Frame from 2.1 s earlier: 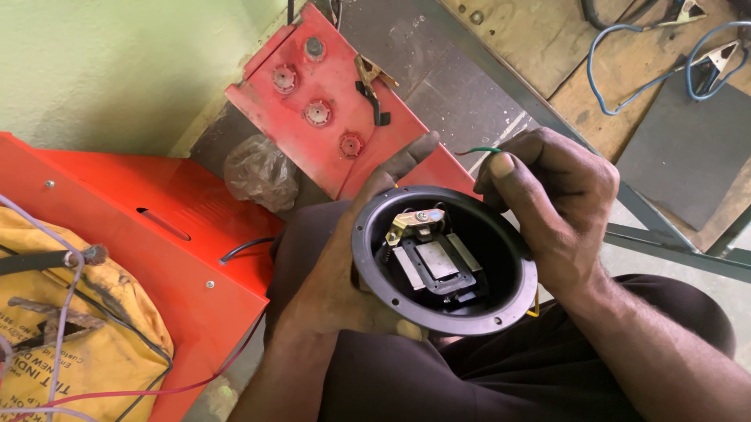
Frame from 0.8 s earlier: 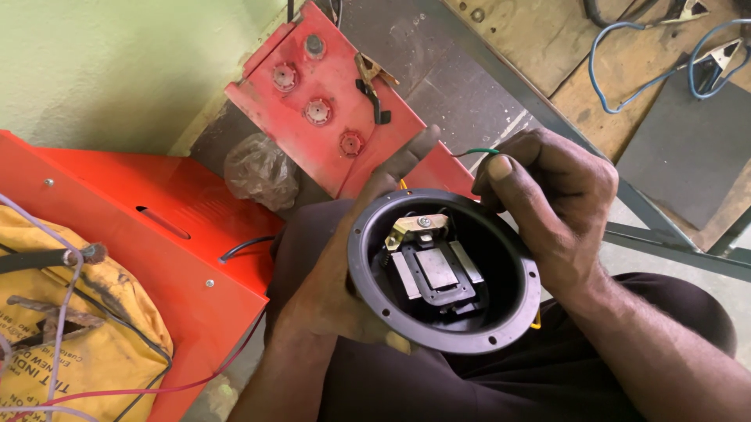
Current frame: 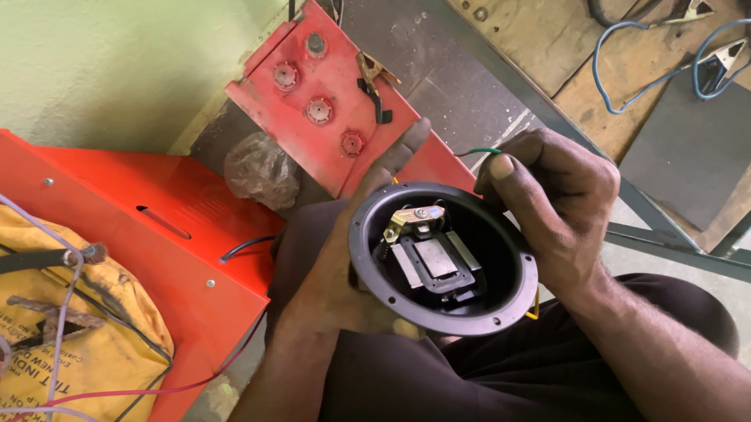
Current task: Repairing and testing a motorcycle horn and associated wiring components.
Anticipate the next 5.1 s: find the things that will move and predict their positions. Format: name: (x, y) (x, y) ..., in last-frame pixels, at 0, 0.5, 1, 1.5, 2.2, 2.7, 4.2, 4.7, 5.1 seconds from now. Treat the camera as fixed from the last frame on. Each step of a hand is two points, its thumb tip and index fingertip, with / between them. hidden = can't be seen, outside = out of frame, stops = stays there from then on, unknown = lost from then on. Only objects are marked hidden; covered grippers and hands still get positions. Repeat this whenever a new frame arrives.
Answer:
black round horn housing with yellow wires: (444, 258) (450, 252) (451, 252) (451, 253) (457, 282) (456, 277) (453, 274) (462, 285) (457, 283)
green test wire with alligator clip: (485, 150) (486, 147) (487, 148) (488, 150) (490, 150) (491, 151) (489, 151) (499, 141) (502, 136)
left hand: (412, 317)/(412, 138) (453, 321)/(400, 130) (452, 321)/(401, 135) (453, 319)/(405, 137) (437, 340)/(413, 132) (450, 348)/(413, 136) (440, 328)/(412, 130) (447, 357)/(419, 141) (447, 349)/(418, 148)
right hand: (503, 159)/(489, 178) (501, 156)/(491, 178) (504, 159)/(492, 180) (506, 160)/(490, 182) (506, 160)/(492, 184) (509, 161)/(493, 180) (504, 160)/(491, 181) (513, 154)/(500, 181) (518, 146)/(503, 166)

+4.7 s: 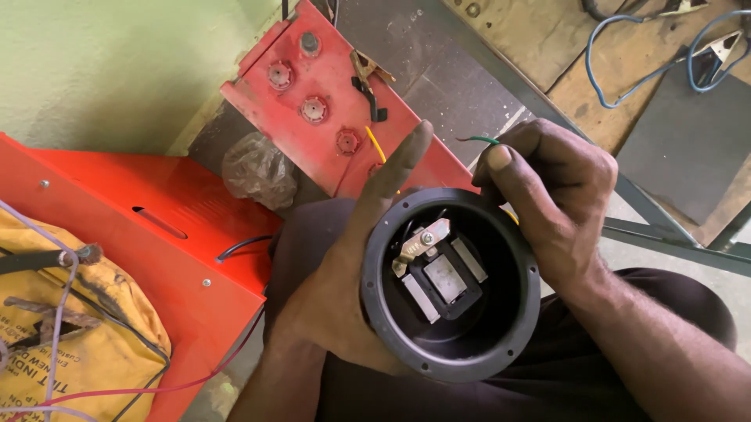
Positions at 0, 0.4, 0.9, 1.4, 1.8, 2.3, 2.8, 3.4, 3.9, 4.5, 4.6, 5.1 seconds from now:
black round horn housing with yellow wires: (449, 282) (445, 281) (419, 264) (404, 251) (406, 251) (431, 234) (435, 235) (341, 225) (293, 210) (309, 212) stops
green test wire with alligator clip: (485, 138) (488, 133) (536, 204) (555, 199) (546, 205) (583, 202) (627, 223) (534, 218) (460, 201) (463, 199) (463, 199) (456, 197)
left hand: (436, 355)/(404, 142) (438, 347)/(403, 149) (404, 305)/(387, 173) (374, 305)/(366, 216) (371, 303)/(366, 215) (423, 311)/(415, 121) (425, 330)/(416, 118) (305, 205)/(331, 109) (237, 274)/(279, 125) (271, 277)/(283, 113) (270, 282)/(284, 114) (277, 286)/(286, 119)
right hand: (498, 151)/(488, 178) (503, 143)/(490, 164) (525, 99)/(523, 117) (570, 81)/(565, 99) (554, 94)/(555, 108) (673, 95)/(626, 77) outside (551, 129)/(544, 86) (460, 132)/(453, 109) (442, 121)/(432, 101) (458, 126)/(445, 108) (479, 157)/(470, 155)

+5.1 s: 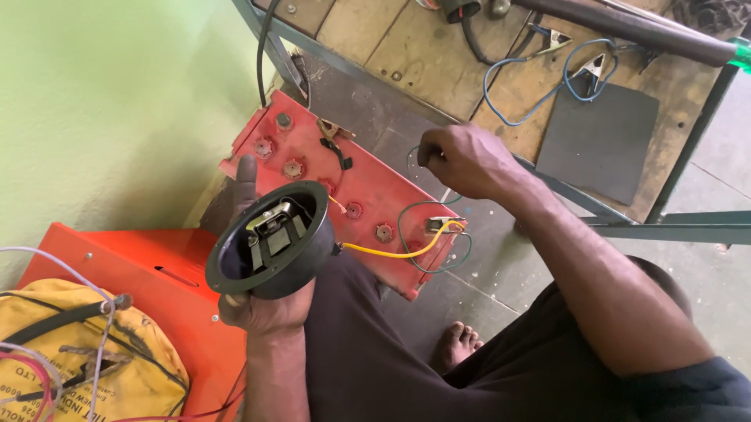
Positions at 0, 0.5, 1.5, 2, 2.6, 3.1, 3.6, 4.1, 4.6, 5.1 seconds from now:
black round horn housing with yellow wires: (271, 240) (271, 244) (358, 274) (352, 266) (347, 264) (330, 269) (333, 274) (320, 288) (413, 352) outside
green test wire with alligator clip: (429, 202) (430, 197) (383, 174) (376, 189) (398, 177) (355, 190) (325, 203) (326, 222) stops
left hand: (238, 294)/(249, 172) (233, 298)/(247, 173) (341, 288)/(311, 188) (311, 262)/(329, 243) (337, 333)/(328, 235) (313, 333)/(292, 187) (322, 329)/(305, 219) (291, 282)/(278, 213) (367, 392)/(379, 339) outside
right hand: (438, 162)/(432, 162) (456, 230)/(453, 211) (418, 226)/(420, 196) (417, 196)/(419, 188) (402, 169)/(419, 164) (388, 182)/(383, 186) (399, 203)/(395, 200) (422, 209)/(406, 173) (401, 185)/(398, 173) (384, 234)/(378, 222)

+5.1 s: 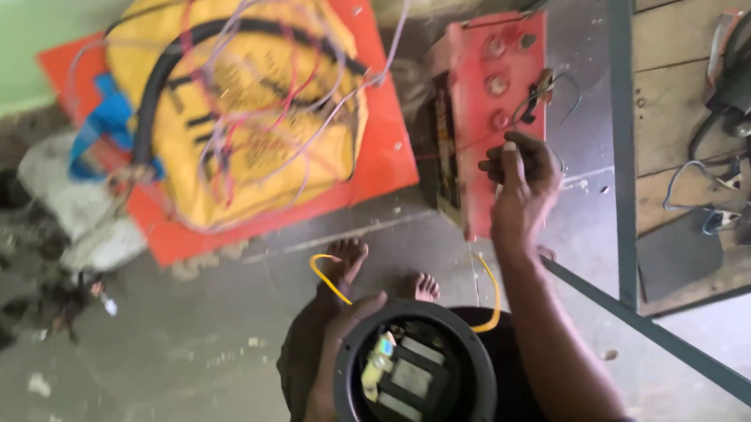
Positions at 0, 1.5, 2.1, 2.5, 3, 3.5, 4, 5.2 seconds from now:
black round horn housing with yellow wires: (413, 369) outside outside outside outside hidden hidden outside
left hand: (374, 305)/(403, 300) outside unknown
right hand: (497, 153)/(495, 144) outside outside outside outside outside outside unknown

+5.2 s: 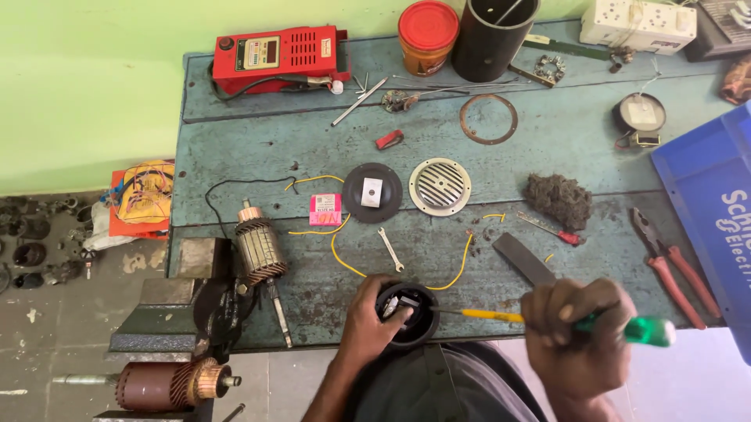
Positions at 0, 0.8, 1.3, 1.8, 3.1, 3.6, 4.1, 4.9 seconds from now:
black round horn housing with yellow wires: (407, 314) (403, 309) (401, 307) (401, 307) (402, 309) (399, 306) stops
screwdriver with yellow shaft and green handle: (522, 318) (403, 332) (388, 309) (378, 292) (346, 343) (383, 347) (380, 369) (447, 342)
left hand: (408, 309)/(395, 282) (403, 294)/(390, 278) (401, 292)/(388, 279) (402, 291)/(388, 278) (405, 294)/(391, 280) (406, 305)/(385, 267) (403, 303)/(374, 261) (392, 294)/(376, 270)
right hand: (621, 321)/(564, 326) (464, 392)/(436, 365) (431, 365)/(450, 371) (471, 387)/(462, 385) (450, 405)/(451, 402) (441, 377)/(454, 346) (470, 365)/(457, 340) (502, 356)/(496, 327)

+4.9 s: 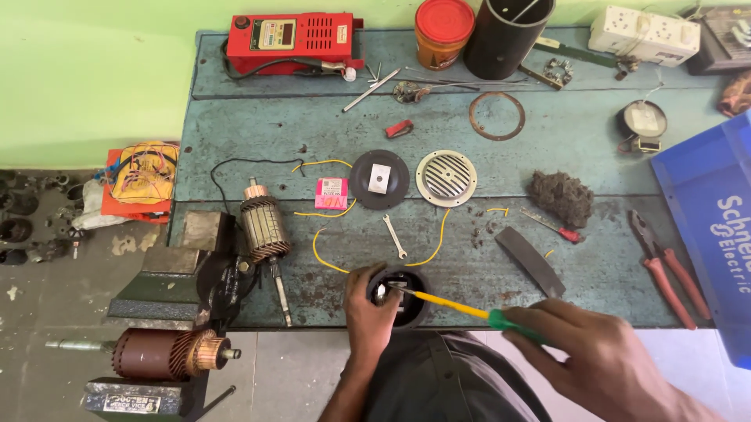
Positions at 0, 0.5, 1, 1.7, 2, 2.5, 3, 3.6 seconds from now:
screwdriver with yellow shaft and green handle: (483, 314) (464, 324) (450, 315) (445, 310) (446, 310) (428, 294) (425, 284) (426, 292)
left hand: (396, 289)/(381, 264) (399, 278)/(388, 267) (397, 280)/(388, 267) (401, 277)/(391, 267) (400, 276)/(391, 267) (407, 288)/(393, 267) (410, 285)/(399, 261) (411, 290)/(400, 263)
right hand: (511, 347)/(505, 319) (486, 357)/(487, 332) (471, 346)/(468, 322) (466, 340)/(464, 316) (466, 344)/(464, 318) (446, 339)/(454, 311) (485, 312)/(484, 335) (463, 332)/(484, 342)

